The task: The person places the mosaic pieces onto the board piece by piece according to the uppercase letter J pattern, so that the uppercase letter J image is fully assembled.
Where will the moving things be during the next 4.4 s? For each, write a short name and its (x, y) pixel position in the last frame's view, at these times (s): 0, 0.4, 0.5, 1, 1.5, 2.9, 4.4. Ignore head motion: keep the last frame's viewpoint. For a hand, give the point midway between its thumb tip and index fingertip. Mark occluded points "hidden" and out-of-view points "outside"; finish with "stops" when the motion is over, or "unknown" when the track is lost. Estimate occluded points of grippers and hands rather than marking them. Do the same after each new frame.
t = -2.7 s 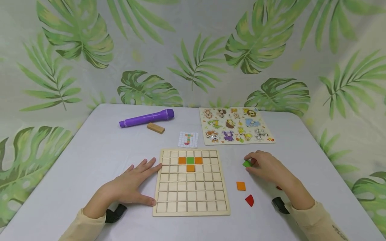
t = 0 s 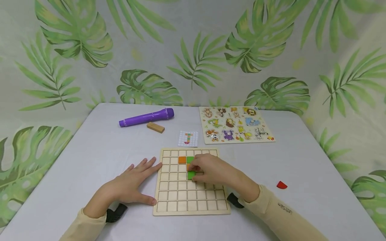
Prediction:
right hand: (193, 175) (193, 175) (193, 175) (193, 175) (201, 173) (237, 185) (239, 185)

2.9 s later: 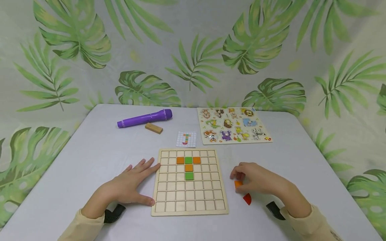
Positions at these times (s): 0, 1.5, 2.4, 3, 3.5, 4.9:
orange square tile: (238, 185) (238, 183) (237, 182) (234, 181) (226, 179) (201, 177)
right hand: (235, 185) (237, 185) (240, 184) (237, 182) (230, 179) (206, 179)

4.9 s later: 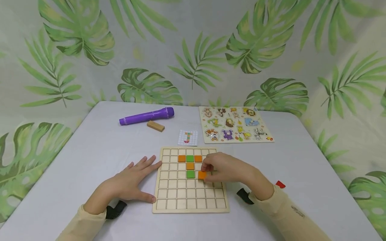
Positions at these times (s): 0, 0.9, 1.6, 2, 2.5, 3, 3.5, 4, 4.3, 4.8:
orange square tile: (202, 175) (191, 182) stops
right hand: (207, 177) (195, 182) (195, 184) (195, 184) (195, 184) (195, 184) (213, 185) (232, 191) (241, 196) (248, 201)

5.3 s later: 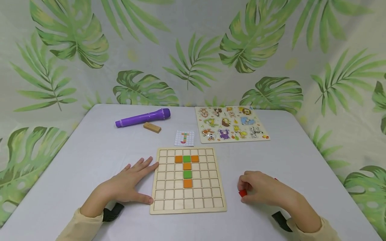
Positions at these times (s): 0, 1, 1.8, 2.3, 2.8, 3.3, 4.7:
red quarter-circle tile: (243, 193) (237, 190) (222, 184) (208, 184) (195, 189) (191, 191) (187, 192)
right hand: (243, 197) (239, 191) (225, 185) (211, 185) (198, 189) (194, 190) (192, 192)

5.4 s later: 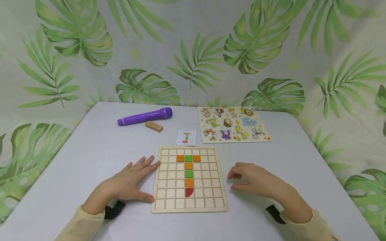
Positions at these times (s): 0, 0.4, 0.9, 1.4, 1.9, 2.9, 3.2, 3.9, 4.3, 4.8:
red quarter-circle tile: (277, 183) (277, 183) (277, 183) (277, 183) (277, 183) (269, 178) (269, 180) (261, 175) (261, 175) (246, 173)
right hand: (232, 184) (254, 181) (260, 186) (262, 186) (267, 184) (267, 182) (271, 183) (263, 179) (264, 180) (249, 177)

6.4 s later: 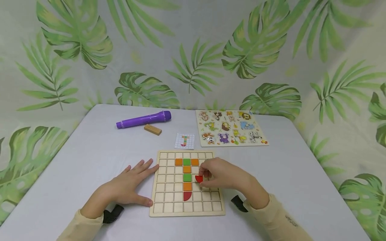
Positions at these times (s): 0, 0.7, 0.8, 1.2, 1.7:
red quarter-circle tile: (199, 179) (187, 185) (185, 185) (181, 191) (178, 195)
right hand: (204, 181) (192, 186) (191, 187) (186, 192) (184, 196)

